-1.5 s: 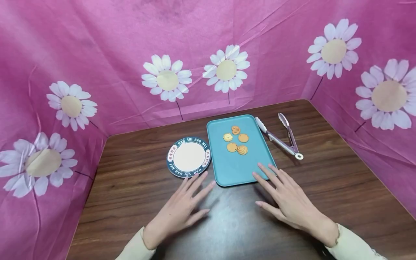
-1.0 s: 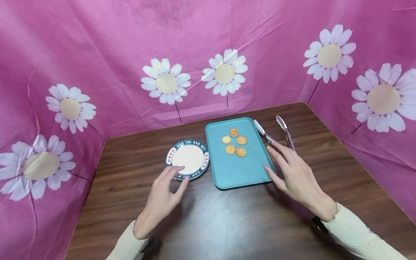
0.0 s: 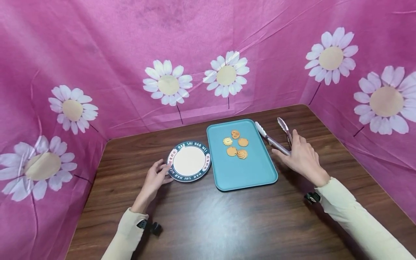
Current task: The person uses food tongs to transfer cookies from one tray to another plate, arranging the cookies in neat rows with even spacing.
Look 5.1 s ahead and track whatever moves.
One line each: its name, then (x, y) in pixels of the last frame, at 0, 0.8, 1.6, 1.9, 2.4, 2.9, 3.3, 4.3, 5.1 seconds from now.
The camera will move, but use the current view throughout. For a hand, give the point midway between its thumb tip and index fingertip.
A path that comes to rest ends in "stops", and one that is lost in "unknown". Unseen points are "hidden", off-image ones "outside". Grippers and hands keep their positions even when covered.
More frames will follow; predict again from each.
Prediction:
metal food tongs: (280, 141) (278, 139) (279, 138) (282, 137) (278, 141) (270, 154) (266, 160) (262, 160) (261, 160)
right hand: (291, 140) (286, 144) (290, 143) (292, 140) (289, 144) (282, 157) (280, 162) (276, 163) (275, 162)

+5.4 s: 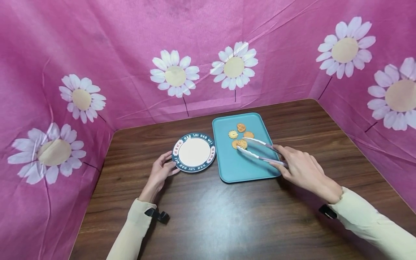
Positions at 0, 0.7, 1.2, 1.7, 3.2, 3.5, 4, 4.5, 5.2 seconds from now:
metal food tongs: (263, 153) (247, 153) (231, 151) (218, 152) (200, 147) (199, 147) (198, 147) (200, 144) (224, 142)
swirl-ridged cookie: (242, 144) (225, 147) (212, 149) (200, 151) (183, 148) stops
right hand: (277, 156) (257, 155) (242, 154) (230, 154) (209, 148) (207, 148) (207, 147) (210, 145) (235, 145)

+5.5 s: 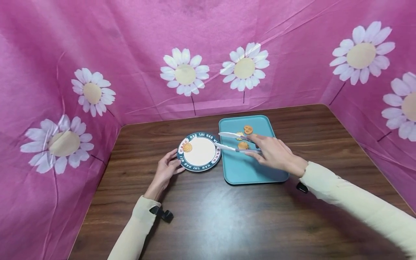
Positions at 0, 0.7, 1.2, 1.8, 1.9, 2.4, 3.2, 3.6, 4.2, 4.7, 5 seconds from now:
metal food tongs: (238, 144) (252, 148) (258, 149) (262, 150) (262, 150) (266, 151) (267, 152) (266, 151) (257, 150) (244, 149) (237, 148)
round golden cookie: (243, 146) (243, 146) (243, 146) (243, 146) (243, 146) (246, 146) (247, 146) (246, 143) (237, 145) (224, 144) (218, 144)
right hand: (251, 147) (264, 150) (270, 152) (275, 153) (275, 153) (279, 155) (281, 155) (280, 154) (270, 154) (256, 153) (248, 152)

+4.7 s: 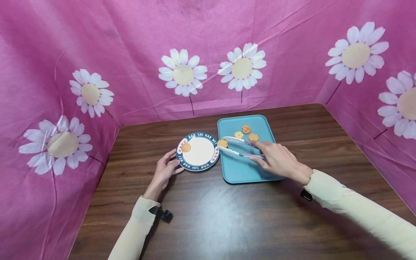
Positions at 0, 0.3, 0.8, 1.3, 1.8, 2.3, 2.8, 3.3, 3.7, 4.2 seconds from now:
metal food tongs: (242, 148) (235, 147) (227, 149) (219, 148) (215, 149) (213, 148) (213, 148) (218, 145) (227, 143) (237, 142)
round golden cookie: (223, 144) (216, 144) (209, 146) (202, 146) (198, 147) stops
right hand: (254, 152) (247, 151) (238, 151) (231, 150) (226, 150) (224, 149) (225, 149) (228, 147) (236, 145) (248, 143)

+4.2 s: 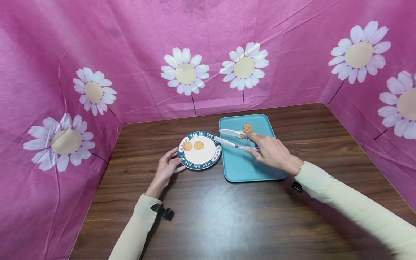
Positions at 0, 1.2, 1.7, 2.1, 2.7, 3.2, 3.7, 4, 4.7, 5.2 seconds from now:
metal food tongs: (239, 141) (263, 140) (269, 141) (271, 141) (274, 142) (276, 142) (275, 142) (272, 141) (260, 141) (251, 142)
round golden cookie: (255, 136) (255, 136) (255, 136) (255, 136) (255, 136) (257, 136) (256, 136) (253, 135) (241, 135) (232, 136)
right hand: (249, 142) (275, 144) (283, 144) (286, 144) (291, 146) (291, 147) (291, 146) (287, 145) (275, 144) (264, 144)

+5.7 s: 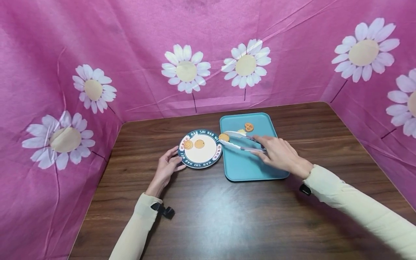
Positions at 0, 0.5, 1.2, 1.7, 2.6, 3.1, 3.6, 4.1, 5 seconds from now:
metal food tongs: (243, 143) (238, 144) (233, 143) (229, 144) (231, 142) (240, 136) (248, 136) (252, 137) (258, 140)
round golden cookie: (224, 138) (219, 139) (214, 141) stops
right hand: (256, 145) (250, 147) (243, 145) (240, 145) (242, 145) (252, 139) (260, 138) (264, 139) (271, 142)

